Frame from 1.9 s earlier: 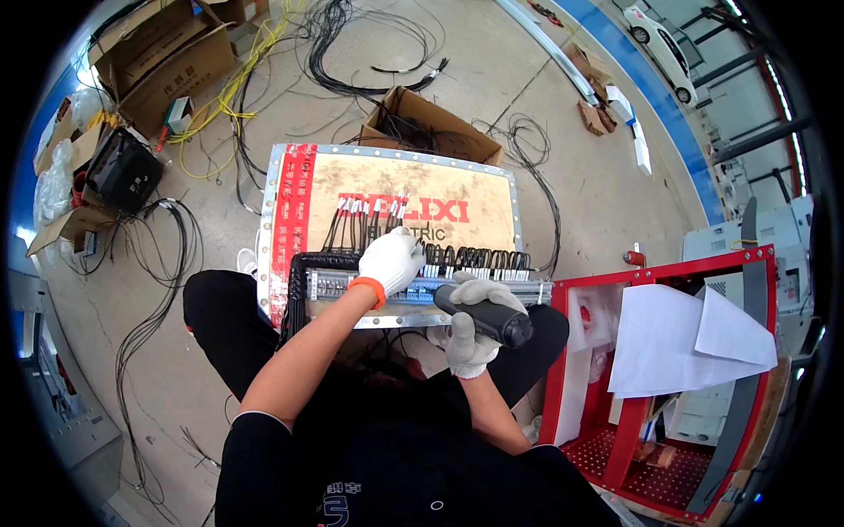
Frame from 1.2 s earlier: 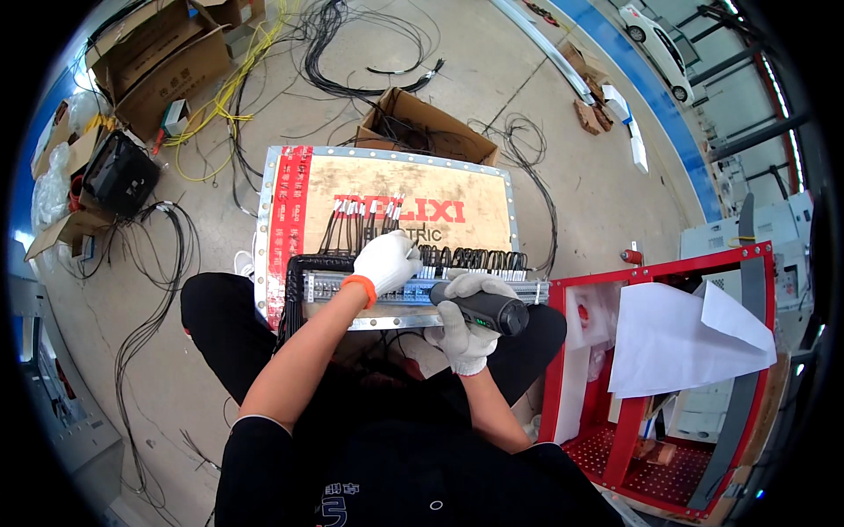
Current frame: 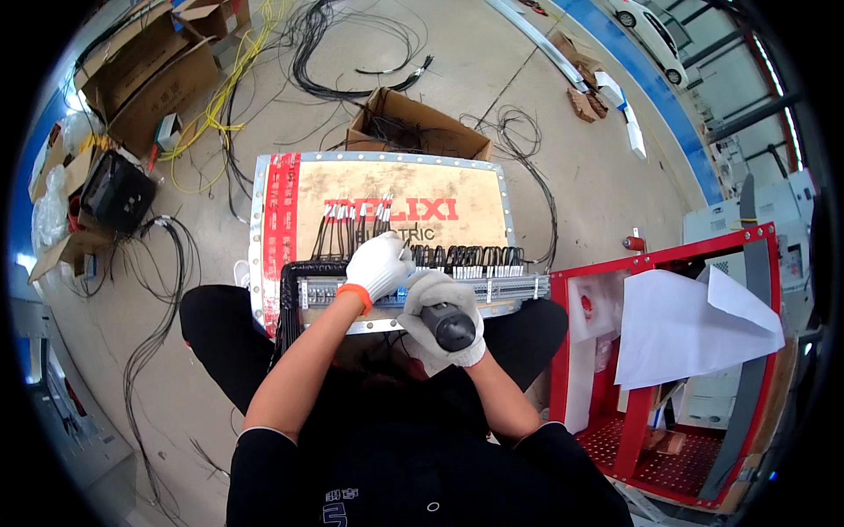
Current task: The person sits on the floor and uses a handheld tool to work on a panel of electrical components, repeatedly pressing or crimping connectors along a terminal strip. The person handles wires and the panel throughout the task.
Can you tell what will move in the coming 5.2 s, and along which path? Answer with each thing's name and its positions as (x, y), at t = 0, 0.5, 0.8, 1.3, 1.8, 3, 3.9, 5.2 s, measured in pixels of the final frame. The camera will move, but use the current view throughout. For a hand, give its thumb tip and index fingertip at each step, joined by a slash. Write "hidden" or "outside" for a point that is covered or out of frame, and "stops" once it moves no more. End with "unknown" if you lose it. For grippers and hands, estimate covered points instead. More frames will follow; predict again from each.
dark grey electric screwdriver: (447, 324) (495, 283) (487, 282) (484, 279) (485, 278) (483, 280) (509, 293) (464, 323)
left hand: (409, 263)/(399, 263) (408, 246)/(397, 247) (398, 226)/(395, 249) (402, 246)/(400, 235) (395, 250)/(391, 232) (401, 261)/(395, 236) (400, 260)/(393, 255) (406, 262)/(397, 262)
right hand: (400, 324)/(421, 300) (490, 269)/(497, 264) (478, 268)/(482, 268) (468, 267)/(481, 264) (469, 269)/(480, 265) (467, 268)/(481, 265) (499, 285)/(515, 270) (419, 338)/(455, 300)

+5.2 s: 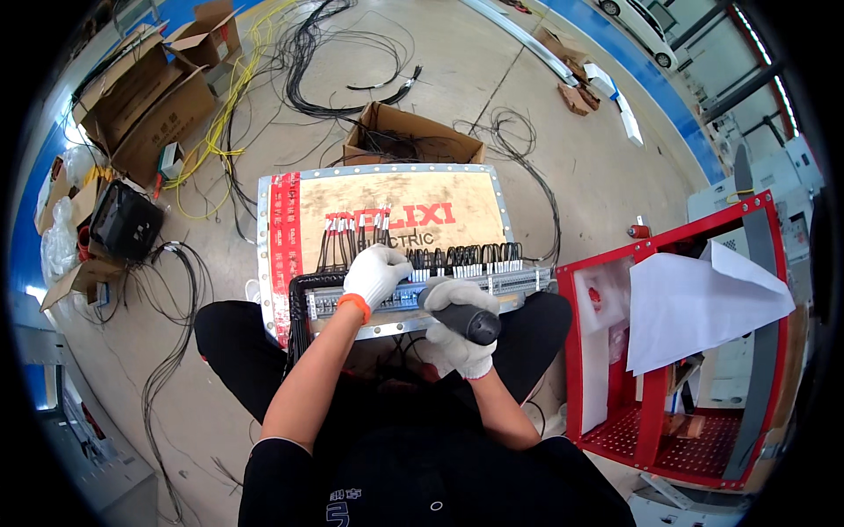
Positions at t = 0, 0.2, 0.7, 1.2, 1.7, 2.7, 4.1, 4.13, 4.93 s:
dark grey electric screwdriver: (463, 318) (461, 318) (466, 308) (460, 310) (505, 280) (470, 278) stops
left hand: (408, 268)/(400, 268) (410, 272)/(404, 272) (409, 272)/(403, 272) (410, 272)/(402, 271) (412, 270)/(405, 269) (381, 249)/(388, 247) (403, 270)/(400, 245) (402, 269)/(398, 244) (399, 265)/(400, 254)
right hand: (422, 335)/(453, 296) (417, 335)/(448, 296) (420, 314)/(456, 288) (414, 318)/(449, 286) (483, 272)/(499, 259) (451, 269)/(465, 262) (448, 269)/(463, 267) stops

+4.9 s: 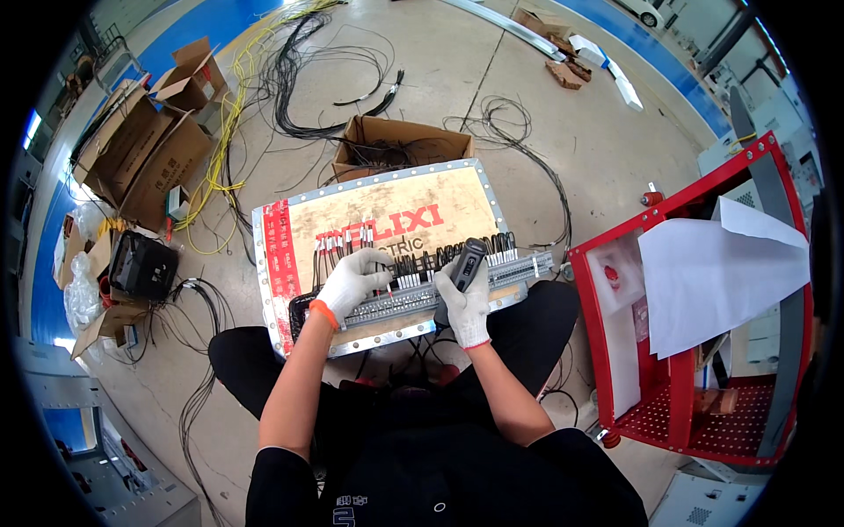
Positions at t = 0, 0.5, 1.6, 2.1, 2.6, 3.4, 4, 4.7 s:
dark grey electric screwdriver: (462, 278) (461, 279) (459, 279) (472, 280) (455, 298) (431, 319) (438, 310) (434, 311)
left hand: (390, 274)/(391, 263) (387, 271)/(378, 245) (388, 273)/(384, 254) (390, 274)/(388, 253) (392, 274)/(391, 251) (394, 274)/(395, 255) stops
right hand: (438, 273)/(454, 269) (437, 274)/(453, 269) (438, 275)/(453, 270) (463, 272)/(472, 257) (426, 303)/(454, 275) (390, 327)/(418, 297) (404, 320)/(436, 292) (403, 323)/(436, 291)

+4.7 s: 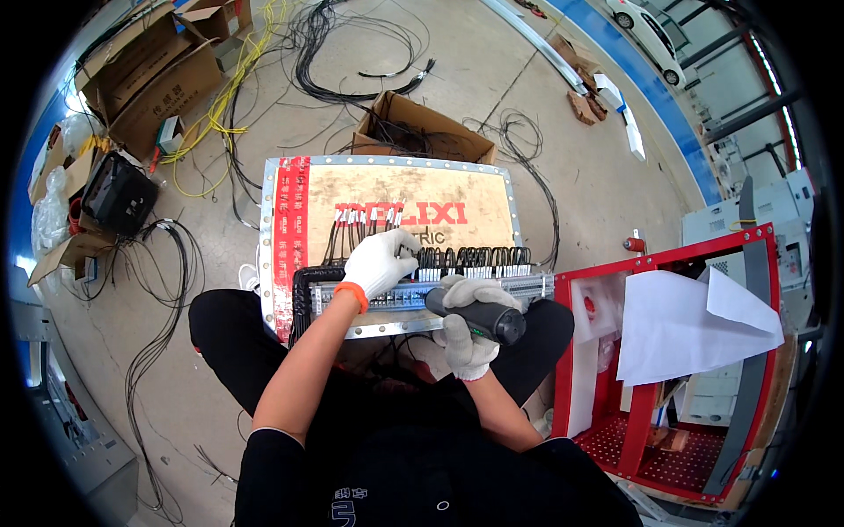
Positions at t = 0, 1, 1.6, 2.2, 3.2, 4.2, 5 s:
dark grey electric screwdriver: (477, 314) (482, 308) (475, 307) (478, 300) (509, 272) (471, 279) (469, 278)
left hand: (411, 263)/(410, 250) (409, 268)/(412, 246) (411, 268)/(416, 242) (411, 269)/(419, 237) (411, 259)/(410, 232) (403, 263)/(399, 265) (396, 253)/(392, 257)
right hand: (443, 321)/(483, 294) (435, 306)/(480, 288) (428, 309)/(472, 288) (431, 306)/(472, 278) (506, 254)/(511, 250) (459, 264)/(467, 260) (456, 266)/(464, 259)

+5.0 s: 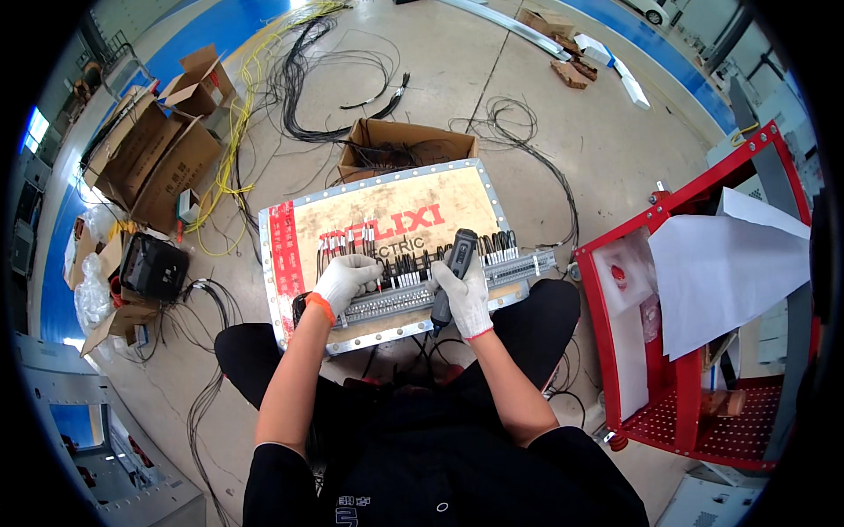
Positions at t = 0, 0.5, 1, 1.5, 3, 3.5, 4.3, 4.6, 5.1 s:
dark grey electric screwdriver: (454, 274) (455, 275) (456, 276) (452, 289) (423, 312) (419, 311) (482, 269) (466, 283) (453, 279)
left hand: (381, 266)/(381, 270) (385, 266)/(382, 265) (388, 273)/(382, 274) (392, 279)/(382, 272) (400, 279)/(396, 278) (399, 280)/(396, 278) (394, 266)/(387, 264) (392, 265)/(389, 263) (316, 294)/(303, 275)
right hand: (435, 265)/(447, 257) (436, 267)/(449, 258) (442, 266)/(450, 258) (430, 293)/(450, 264) (392, 320)/(418, 290) (382, 324)/(408, 294) (453, 259)/(463, 251) (449, 273)/(458, 267) (435, 271)/(445, 265)

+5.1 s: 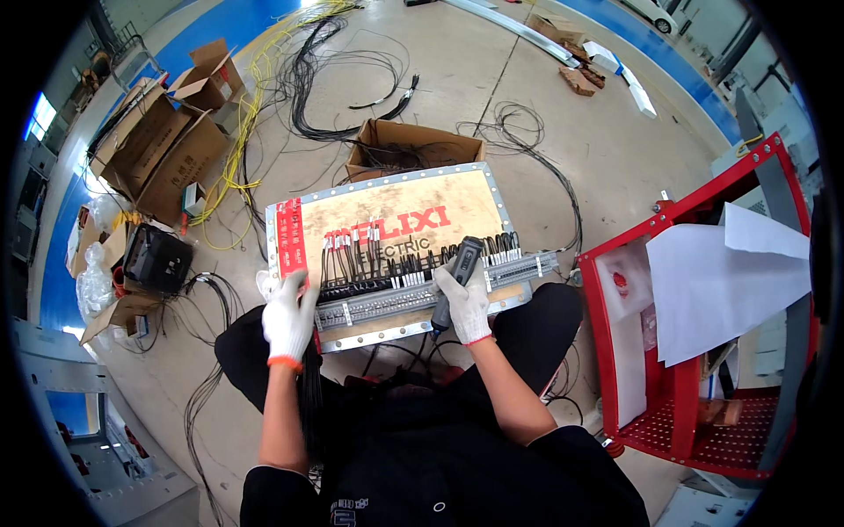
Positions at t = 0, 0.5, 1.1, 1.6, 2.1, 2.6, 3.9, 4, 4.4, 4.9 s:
dark grey electric screwdriver: (456, 281) (454, 284) (455, 283) (455, 283) (455, 284) (455, 279) (404, 225) (406, 225) (396, 223) (394, 217)
left hand: (319, 291)/(307, 272) (332, 342)/(291, 316) (315, 319)/(295, 313) (378, 265)/(371, 251) (376, 239)/(372, 243) (383, 249)/(374, 241) (378, 240)/(377, 236) stops
right hand: (438, 271)/(449, 266) (440, 270)/(450, 267) (439, 272)/(450, 269) (438, 272)/(450, 269) (438, 272)/(449, 268) (437, 266)/(449, 263) (379, 224)/(399, 215) (380, 222)/(402, 212) (371, 223)/(390, 207) (373, 219)/(393, 202)

